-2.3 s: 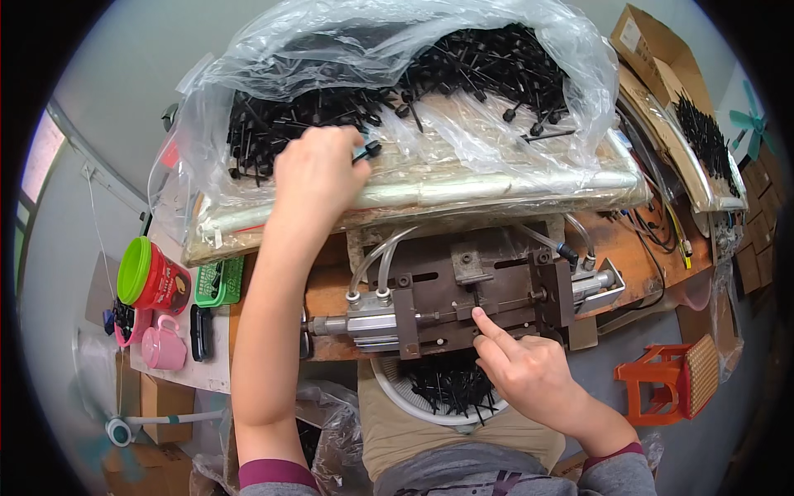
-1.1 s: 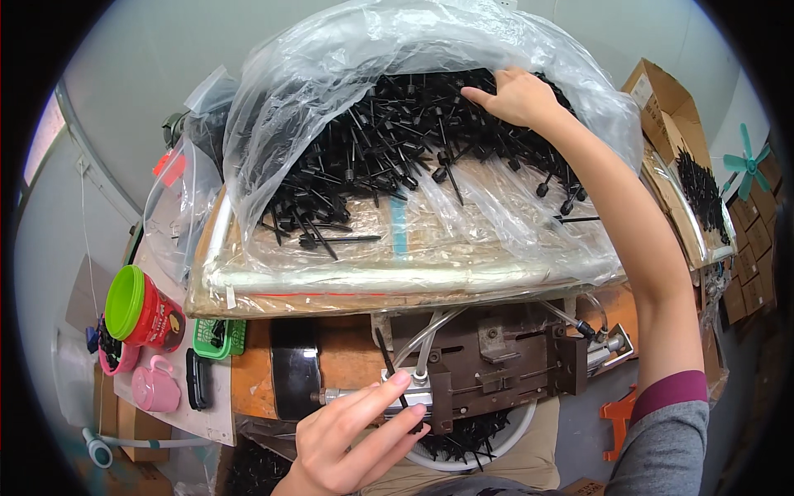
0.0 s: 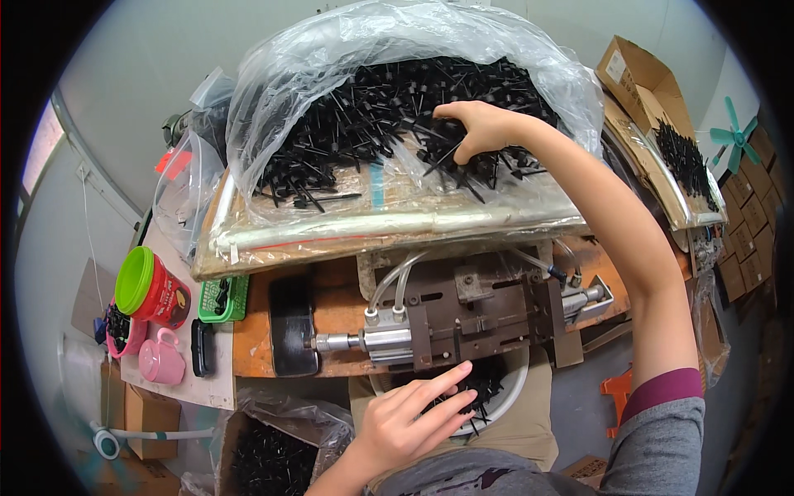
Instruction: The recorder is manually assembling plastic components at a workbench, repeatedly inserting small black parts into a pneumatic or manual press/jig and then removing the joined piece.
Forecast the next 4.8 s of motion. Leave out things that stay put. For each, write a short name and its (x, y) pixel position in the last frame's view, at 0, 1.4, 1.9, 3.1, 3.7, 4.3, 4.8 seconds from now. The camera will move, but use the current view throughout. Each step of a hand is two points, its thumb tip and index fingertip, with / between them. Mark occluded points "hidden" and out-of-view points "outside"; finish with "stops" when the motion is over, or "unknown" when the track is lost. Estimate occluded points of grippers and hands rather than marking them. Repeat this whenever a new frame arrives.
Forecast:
black plastic stem with cap: hidden (563, 276) (475, 318) hidden hidden hidden hidden
black plastic stem with cap: hidden hidden hidden (479, 175) (493, 302) (476, 317) hidden
black plastic stem with cap: hidden hidden hidden hidden hidden (470, 165) (521, 291)
left hand: (462, 414)/(468, 396) (483, 372)/(484, 353) (467, 153)/(474, 142) (483, 371)/(483, 355) (487, 357)/(488, 329) (486, 372)/(483, 358) (483, 328)/(482, 304)
right hand: (460, 162)/(436, 117) (545, 315)/(555, 284) (491, 375)/(490, 363) (486, 178)/(492, 167) (498, 291)/(494, 301) (479, 178)/(474, 166) (518, 343)/(519, 313)

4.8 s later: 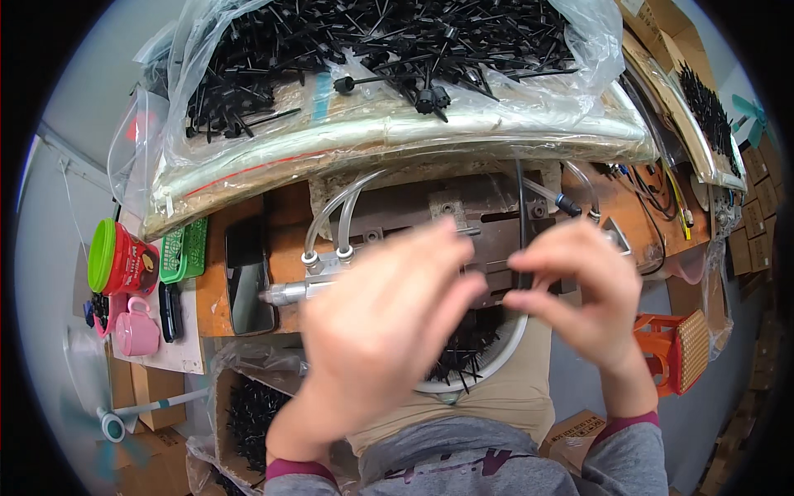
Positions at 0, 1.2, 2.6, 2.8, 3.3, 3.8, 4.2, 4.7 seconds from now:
black plastic stem with cap: hidden (438, 76) (464, 256) (472, 282) hidden hidden hidden hidden
black plastic stem with cap: (361, 82) (361, 82) (397, 79) (388, 180) (463, 260) (469, 254) hidden hidden
black plastic stem with cap: hidden hidden hidden hidden (491, 77) (610, 36) (508, 243) (464, 262)
left hand: (465, 281)/(463, 247) (473, 342)/(471, 324) (357, 110)/(350, 99) (402, 237)/(394, 204) (464, 336)/(470, 315) (488, 338)/(484, 299) (486, 335)/(502, 300) (469, 338)/(471, 315)
right hand: (515, 303)/(518, 261) (453, 87)/(462, 74) (481, 332)/(487, 316) (503, 172)/(510, 148) (487, 77)/(489, 63) (582, 47)/(581, 35) (498, 282)/(480, 262) (565, 250)/(547, 256)

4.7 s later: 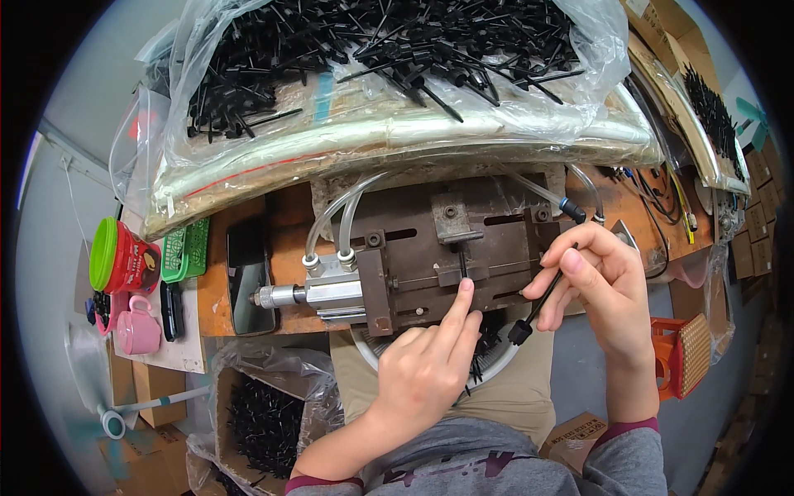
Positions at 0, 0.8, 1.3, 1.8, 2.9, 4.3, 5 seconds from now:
black plastic stem with cap: (538, 305) (458, 278) (461, 258) hidden hidden hidden hidden
black plastic stem with cap: hidden hidden hidden (495, 280) (524, 355) (458, 258) (466, 289)
black plastic stem with cap: hidden hidden (551, 44) (551, 228) (582, 313) (622, 298) (515, 365)
black plastic stem with cap: hidden hidden hidden hidden (555, 317) (589, 314) (549, 404)
left hand: (467, 340)/(469, 318) (464, 350)/(466, 326) (472, 334)/(471, 313) (475, 317)/(421, 195) (474, 419)/(490, 407) (468, 333)/(468, 313) (502, 386)/(504, 333)
right hand: (563, 253)/(545, 259) (559, 70)/(522, 34) (534, 56)/(535, 44) (514, 273)/(514, 256) (521, 347)/(521, 326) (591, 301)/(608, 262) (507, 379)/(506, 351)

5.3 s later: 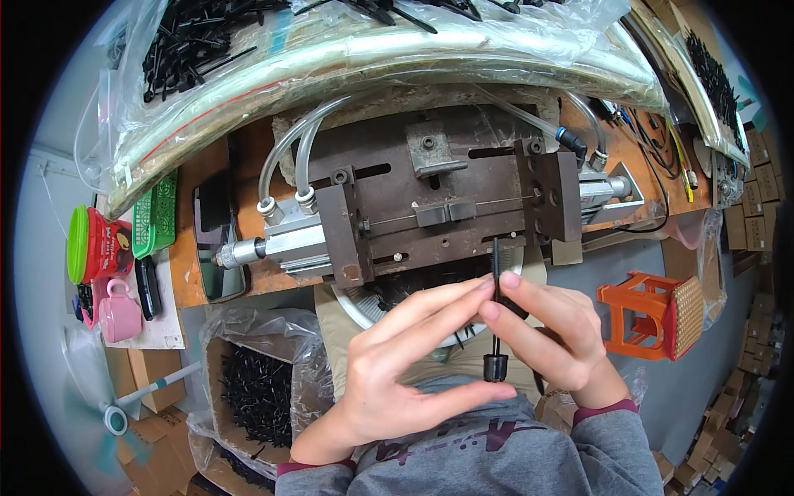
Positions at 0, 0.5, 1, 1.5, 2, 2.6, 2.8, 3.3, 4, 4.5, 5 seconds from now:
black plastic stem with cap: (496, 316) (444, 208) (446, 208) hidden hidden hidden hidden hidden hidden hidden hidden
black plastic stem with cap: (537, 378) (569, 273) (570, 267) (431, 210) (450, 198) hidden hidden hidden hidden hidden hidden
handful of black plastic stems: hidden hidden hidden hidden outside outside (512, 40) (584, 216) (537, 298) (530, 302) (539, 306)
black plastic stem with cap: hidden hidden hidden hidden hidden hidden hidden (454, 234) (447, 214) hidden hidden
left hand: (496, 376)/(489, 288) (457, 299)/(457, 276) (479, 297)/(476, 267) (456, 303)/(451, 280) (457, 283)/(456, 264) (477, 267)/(458, 211) (454, 206)/(440, 147) (449, 313)/(464, 282) (483, 316)/(475, 249) (232, 278)/(196, 240) (199, 276)/(174, 243)
right hand: (494, 331)/(487, 301) (511, 299)/(531, 264) (562, 233)/(539, 298) outside outside outside (466, 29)/(501, 71) (521, 231)/(512, 212) (524, 274)/(528, 261) (509, 250)/(503, 231) (508, 256)/(508, 234)

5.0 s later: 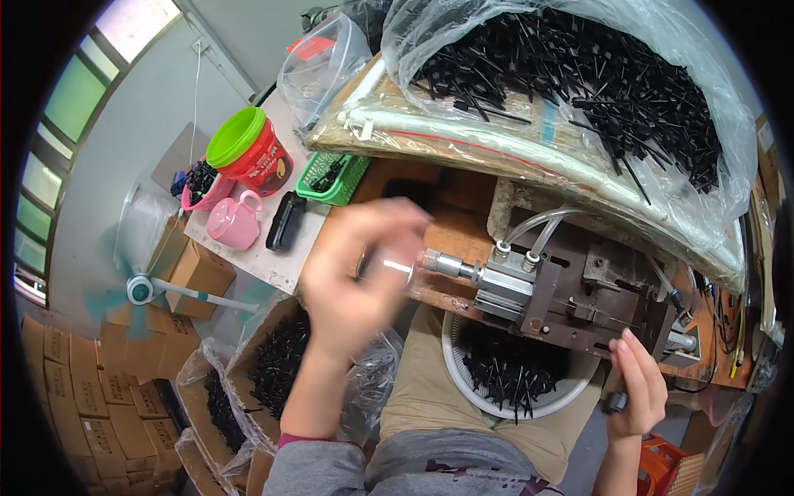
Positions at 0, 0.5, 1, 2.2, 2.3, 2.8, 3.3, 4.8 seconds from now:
handful of black plastic stems: (615, 397) (617, 386) (646, 365) hidden hidden hidden hidden hidden
black plastic stem with cap: hidden (575, 323) (584, 305) hidden hidden hidden hidden hidden
black plastic stem with cap: hidden hidden hidden (613, 185) (624, 211) (584, 309) (586, 303) hidden
black plastic stem with cap: hidden hidden hidden hidden hidden (570, 123) (695, 125) (685, 343)
left hand: (416, 264)/(406, 225) (553, 383)/(569, 362) (559, 367)/(572, 349) (603, 214)/(610, 178) (606, 253)/(623, 220) (561, 378)/(574, 359) (561, 372)/(575, 351) (565, 385)/(580, 365)
right hand: (609, 358)/(620, 343) (615, 354)/(625, 327) (598, 389)/(644, 349) (648, 201)/(654, 184) (635, 143)/(634, 118) (603, 133)/(596, 118) (712, 122)/(704, 121) (657, 335)/(654, 304)

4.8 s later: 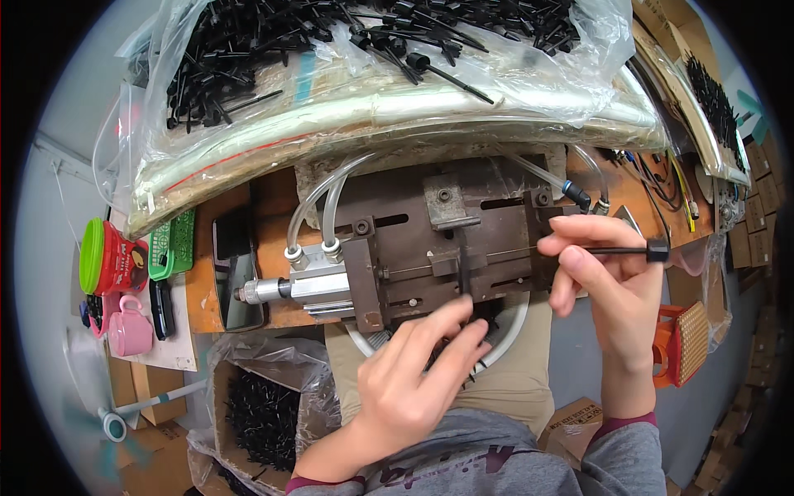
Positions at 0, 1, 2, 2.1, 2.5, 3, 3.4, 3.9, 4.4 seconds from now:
black plastic stem with cap: (614, 250) (458, 247) hidden hidden hidden hidden hidden hidden hidden
black plastic stem with cap: hidden (399, 65) (384, 201) (456, 229) (463, 253) (462, 264) hidden hidden hidden
black plastic stem with cap: hidden hidden (399, 76) (404, 72) (423, 67) (497, 324) (460, 261) (455, 256) hidden
black plastic stem with cap: (442, 74) (442, 74) (442, 74) (417, 65) (435, 33) (520, 313) (567, 309) (539, 302) (451, 249)
left hand: (476, 350)/(477, 327) (373, 48)/(387, 39) (405, 280)/(372, 138) (418, 319)/(418, 238) (468, 332)/(468, 313) (490, 349)/(487, 308) (463, 341)/(469, 316) (467, 332)/(467, 303) (383, 19)/outside
right hand: (565, 257)/(548, 215) (478, 327)/(477, 315) (441, 73)/(444, 41) (435, 73)/(427, 43) (471, 77)/(458, 56) (518, 324)/(515, 294) (530, 320)/(540, 259) (516, 338)/(539, 308) (475, 328)/(474, 317)

